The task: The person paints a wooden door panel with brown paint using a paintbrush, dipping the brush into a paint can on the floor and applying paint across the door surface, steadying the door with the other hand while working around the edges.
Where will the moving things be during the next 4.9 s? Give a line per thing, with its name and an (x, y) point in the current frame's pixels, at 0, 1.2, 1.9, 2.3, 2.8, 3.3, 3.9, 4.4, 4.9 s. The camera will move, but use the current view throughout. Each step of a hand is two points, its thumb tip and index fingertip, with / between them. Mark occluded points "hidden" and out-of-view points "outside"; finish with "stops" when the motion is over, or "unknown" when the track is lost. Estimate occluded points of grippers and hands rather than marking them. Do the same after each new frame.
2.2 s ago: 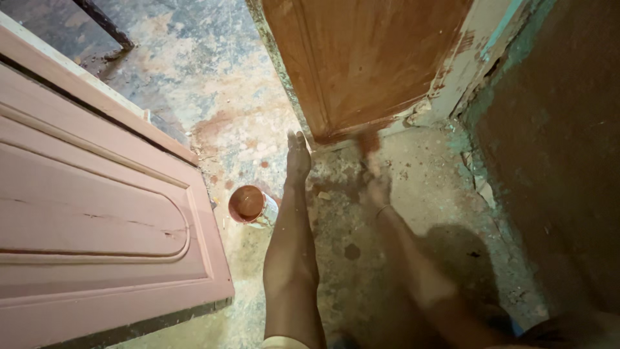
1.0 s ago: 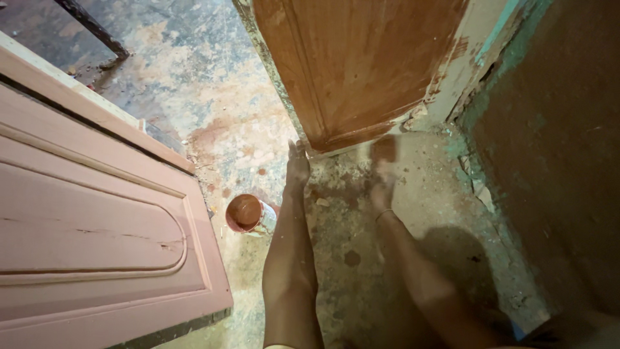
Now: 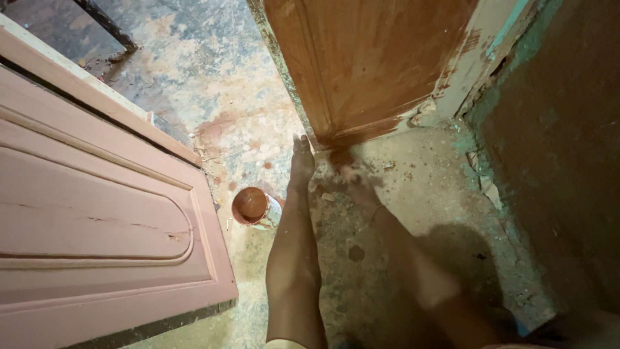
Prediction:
wide paintbrush with wooden handle: (345, 167) (381, 156) (326, 174) (401, 159) (328, 171) (407, 151) (331, 173) (389, 162) (319, 183)
left hand: (306, 131)/(296, 125) (297, 134)/(289, 131) (296, 134)/(292, 133) (300, 133)/(291, 130) (296, 135)/(289, 133) (299, 134)/(292, 132) (294, 138)/(289, 135) (295, 138)/(289, 136) (297, 138)/(298, 140)
right hand: (352, 170)/(352, 168) (378, 160)/(370, 163) (343, 176)/(342, 161) (374, 175)/(382, 166) (338, 180)/(339, 181) (401, 156)/(392, 167) (335, 172)/(331, 181) (381, 164)/(373, 173) (338, 179)/(341, 179)

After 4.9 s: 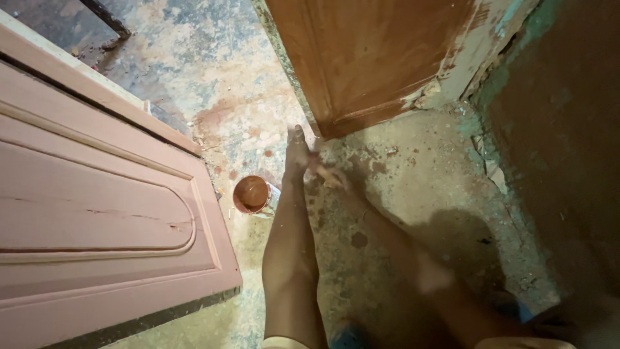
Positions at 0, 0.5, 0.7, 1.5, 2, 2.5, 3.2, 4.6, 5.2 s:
wide paintbrush with wooden handle: (321, 170) (424, 136) (398, 140) (391, 131) (403, 120) (397, 121) (359, 163) (439, 129) (467, 133)
left hand: (298, 124)/(299, 127) (312, 120)/(300, 112) (322, 117)/(314, 114) (345, 112)/(333, 108) (338, 116)/(326, 113) (334, 116)/(326, 113) (334, 115)/(326, 110) stops
right hand: (340, 166)/(343, 165) (401, 155)/(410, 148) (396, 157)/(405, 145) (393, 145)/(394, 142) (389, 151)/(402, 136) (396, 150)/(394, 146) (370, 165)/(373, 154) (429, 134)/(421, 131) (457, 142)/(442, 151)

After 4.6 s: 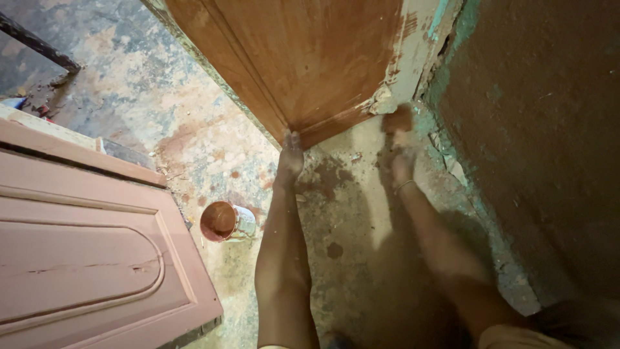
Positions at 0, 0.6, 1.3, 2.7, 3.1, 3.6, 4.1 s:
wide paintbrush with wooden handle: (399, 130) (425, 131) (376, 118) (328, 163) (406, 102) (341, 156) (411, 64)
right hand: (390, 136)/(383, 134) (418, 140)/(405, 151) (375, 137)/(378, 132) (337, 160)/(333, 154) (392, 127)/(403, 118) (353, 142)/(344, 141) (394, 119)/(402, 106)

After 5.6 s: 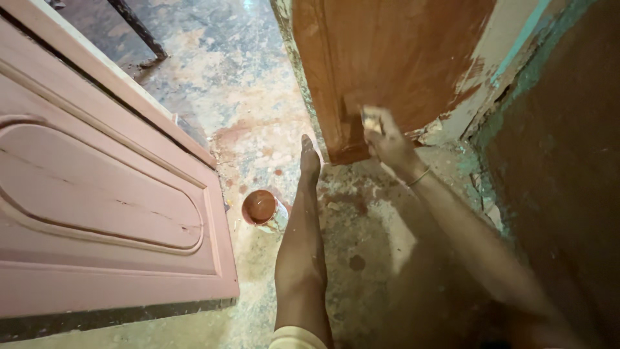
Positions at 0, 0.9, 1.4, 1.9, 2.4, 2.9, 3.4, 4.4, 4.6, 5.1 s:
wide paintbrush with wooden handle: (364, 113) (345, 124) (340, 66) (308, 55) (341, 155) (339, 44) (332, 185) (309, 154) (322, 173) (401, 168)
left hand: (307, 130)/(305, 123) (332, 141)/(344, 164) (352, 109)/(357, 113) (326, 97)/(327, 82) (345, 153)/(352, 156) (346, 83)/(358, 81) (328, 168)/(333, 171) (340, 162)/(321, 148) (355, 178)/(342, 168) (403, 181)/(394, 166)
right hand: (366, 134)/(362, 110) (350, 150)/(341, 130) (357, 116)/(354, 83) (408, 126)/(404, 95) (453, 130)/(453, 96) (451, 132)/(450, 98) (453, 135)/(451, 102) (450, 137)/(445, 106) (451, 141)/(448, 110) (464, 152)/(463, 122)

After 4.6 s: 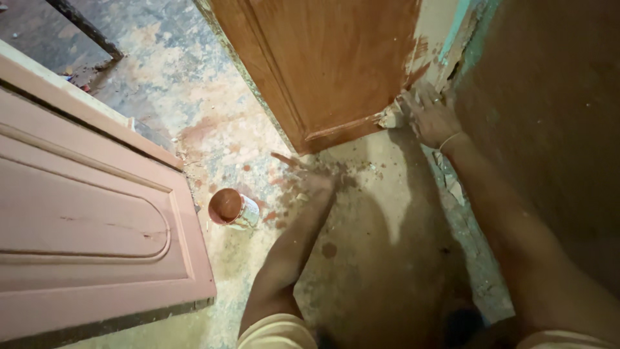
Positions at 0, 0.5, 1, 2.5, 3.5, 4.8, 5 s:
wide paintbrush with wooden handle: (294, 164) (371, 152) (295, 168) (400, 71) (366, 106) (435, 31) (424, 46)
left hand: (326, 166)/(314, 158) (372, 165)/(364, 151) (321, 169)/(307, 159) (393, 113)/(391, 71) (374, 106)/(377, 110) (425, 86)/(425, 58) (417, 95)/(417, 68)
right hand: (414, 121)/(409, 90) (428, 131)/(424, 101) (415, 130)/(410, 96) (424, 119)/(420, 83) (415, 117)/(422, 80) (424, 98)/(440, 62) (422, 100)/(443, 64)

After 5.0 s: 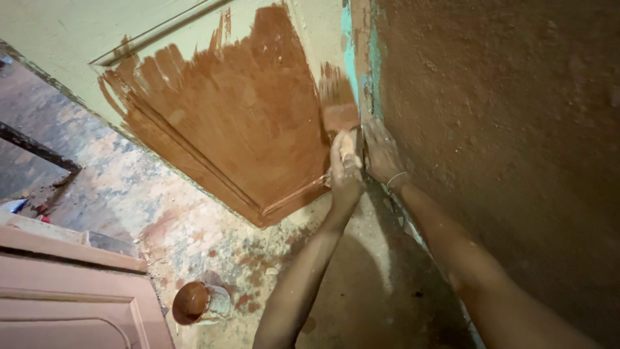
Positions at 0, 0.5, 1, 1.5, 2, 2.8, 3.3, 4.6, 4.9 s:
wide paintbrush with wooden handle: (341, 118) (339, 154) (344, 139) (338, 132) (346, 158) (343, 141) (333, 174) (315, 187) (340, 178)
left hand: (348, 158)/(342, 136) (342, 162)/(339, 156) (347, 160)/(347, 150) (344, 156)/(340, 137) (350, 175)/(346, 165) (351, 168)/(344, 152) (342, 192)/(337, 184) (260, 222)/(243, 204) (265, 222)/(246, 203)
right hand: (361, 156)/(368, 124) (371, 165)/(359, 132) (373, 157)/(365, 128) (372, 160)/(364, 132) (373, 161)/(364, 132) (373, 169)/(365, 141) (340, 181)/(330, 196) (323, 207)/(320, 206) (335, 197)/(339, 193)

